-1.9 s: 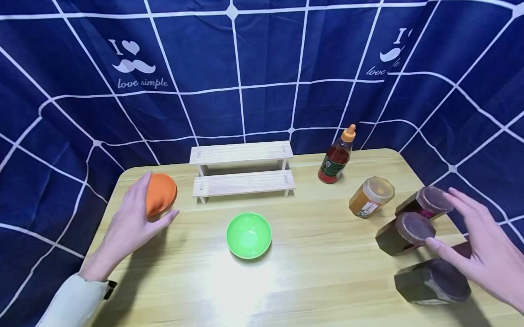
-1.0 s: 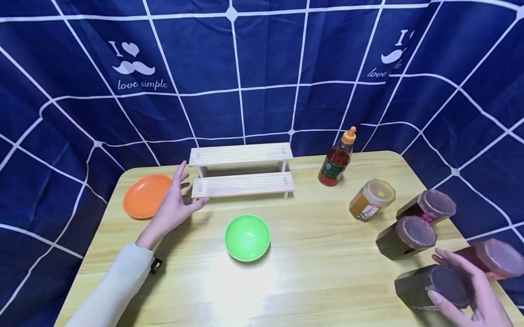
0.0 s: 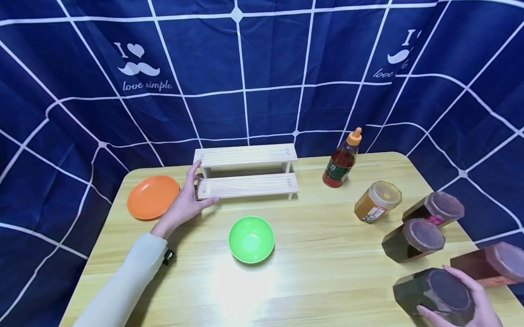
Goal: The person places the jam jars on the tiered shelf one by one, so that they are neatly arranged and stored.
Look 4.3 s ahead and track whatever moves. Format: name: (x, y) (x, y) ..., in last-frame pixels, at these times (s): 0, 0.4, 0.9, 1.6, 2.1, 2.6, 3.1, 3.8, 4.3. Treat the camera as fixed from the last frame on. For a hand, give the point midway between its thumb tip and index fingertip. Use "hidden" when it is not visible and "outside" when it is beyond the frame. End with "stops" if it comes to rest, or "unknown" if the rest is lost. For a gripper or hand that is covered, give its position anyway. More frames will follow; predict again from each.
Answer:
dark jam jar with white label: (432, 294) (410, 284) (384, 257) (345, 209) (308, 175) (275, 157) (251, 143) (236, 138) (233, 139)
right hand: (440, 292) (424, 284) (395, 254) (353, 205) (315, 167) (279, 148) (256, 134) (240, 128) (239, 129)

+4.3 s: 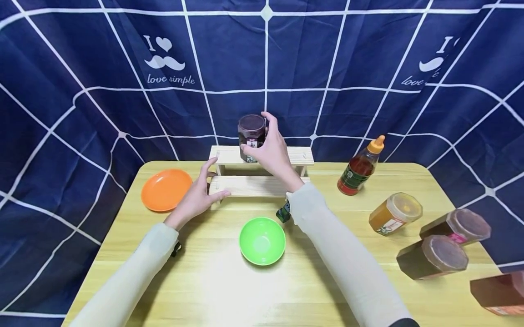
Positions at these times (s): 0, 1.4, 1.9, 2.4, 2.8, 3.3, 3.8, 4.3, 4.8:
dark red jam jar with pink label: (431, 257) (431, 257) (431, 257) (431, 257) (431, 257) (431, 257) (431, 257) (452, 261) (450, 261)
right hand: (259, 128) (312, 144) (352, 161) (410, 198) (451, 232) (467, 255) (458, 261) (454, 260) (450, 258)

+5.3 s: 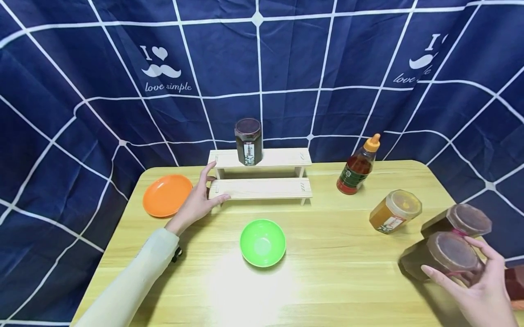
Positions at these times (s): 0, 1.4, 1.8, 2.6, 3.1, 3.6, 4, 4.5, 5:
dark red jam jar with pink label: (438, 257) (384, 203) (360, 182) (317, 152) (299, 143) (289, 139) stops
right hand: (457, 256) (405, 201) (380, 178) (330, 144) (308, 133) (297, 129) (295, 130) (297, 131) (309, 132)

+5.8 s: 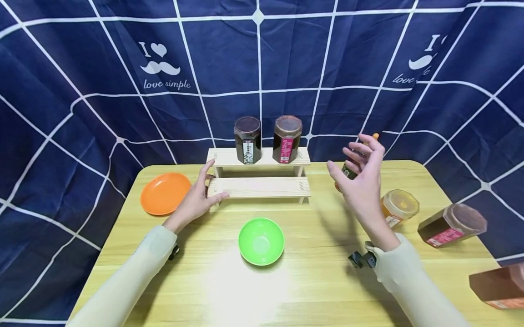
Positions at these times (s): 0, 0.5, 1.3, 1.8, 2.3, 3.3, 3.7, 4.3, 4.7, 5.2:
yellow jam jar: (399, 207) (399, 207) (399, 207) (399, 209) (399, 210) (380, 215) (360, 209) (319, 194) (285, 188) (254, 178)
right hand: (353, 148) (396, 170) (424, 202) (412, 208) (408, 208) (393, 210) (374, 204) (330, 188) (296, 181) (262, 172)

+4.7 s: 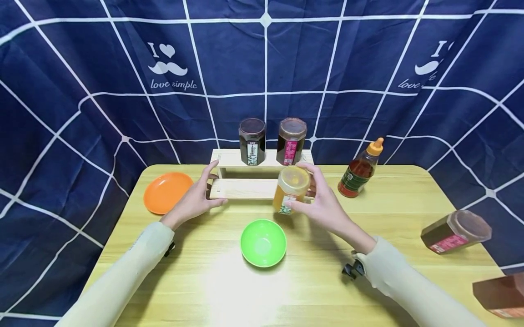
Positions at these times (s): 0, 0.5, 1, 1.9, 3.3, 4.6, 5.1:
yellow jam jar: (291, 190) (260, 180) (242, 179) (236, 177) stops
right hand: (300, 183) (266, 174) (247, 174) (242, 172) (250, 171) (311, 179) (358, 182)

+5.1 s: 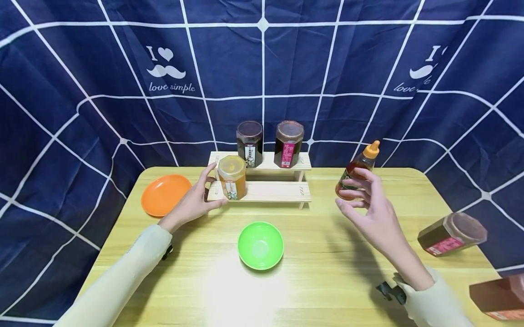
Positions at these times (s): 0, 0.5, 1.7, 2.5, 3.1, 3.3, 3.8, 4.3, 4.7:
dark red jam jar with pink label: (452, 234) (452, 234) (452, 234) (451, 234) (436, 230) (435, 230) (427, 232) (420, 220) (398, 210)
right hand: (355, 184) (407, 187) (482, 212) (471, 223) (451, 227) (451, 228) (445, 230) (439, 219) (415, 208)

